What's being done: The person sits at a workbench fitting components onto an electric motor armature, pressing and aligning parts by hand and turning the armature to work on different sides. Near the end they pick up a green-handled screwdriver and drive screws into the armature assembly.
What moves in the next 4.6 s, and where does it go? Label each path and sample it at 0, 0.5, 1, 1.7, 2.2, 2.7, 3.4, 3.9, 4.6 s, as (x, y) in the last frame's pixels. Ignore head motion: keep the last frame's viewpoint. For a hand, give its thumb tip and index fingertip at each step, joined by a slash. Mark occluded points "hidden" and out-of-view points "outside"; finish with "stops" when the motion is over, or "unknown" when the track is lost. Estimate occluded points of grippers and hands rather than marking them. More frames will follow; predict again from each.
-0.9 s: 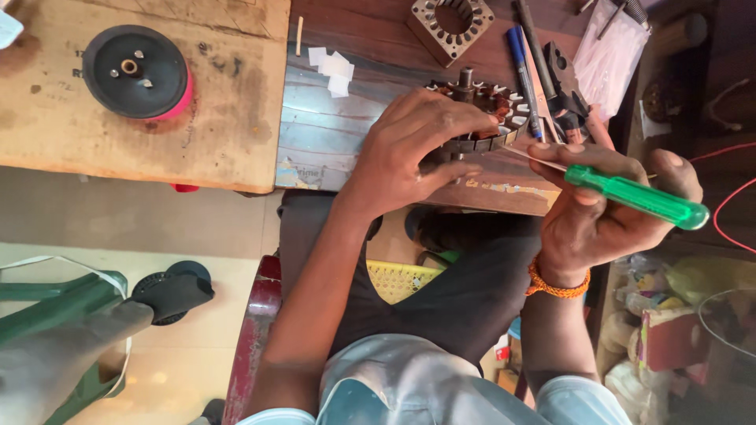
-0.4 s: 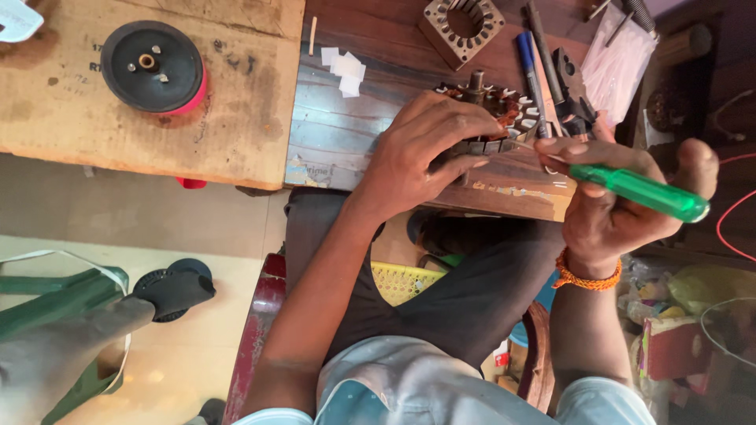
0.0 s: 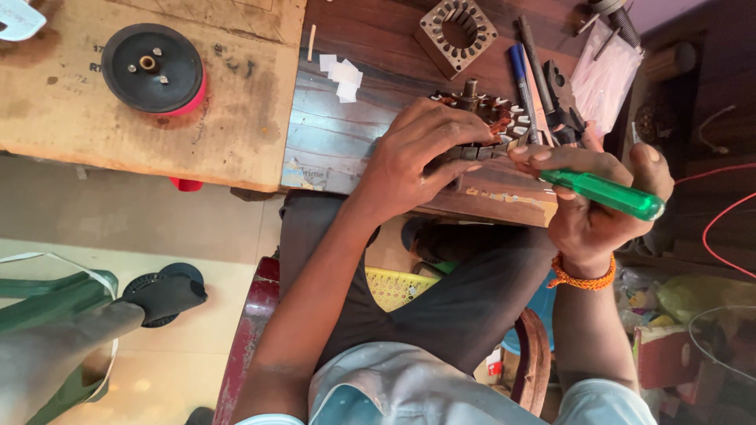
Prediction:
green-handled screwdriver: (587, 188) (568, 183) (594, 179) (563, 161) (561, 168) (565, 166) (580, 215) (560, 199) (537, 211)
right hand: (565, 185)/(647, 142) (554, 180)/(598, 158) (569, 175)/(616, 154) (547, 154)/(567, 144) (514, 159)/(542, 150) (520, 151)/(550, 144) (530, 189)/(564, 184) (513, 172)/(548, 173) (494, 172)/(509, 173)

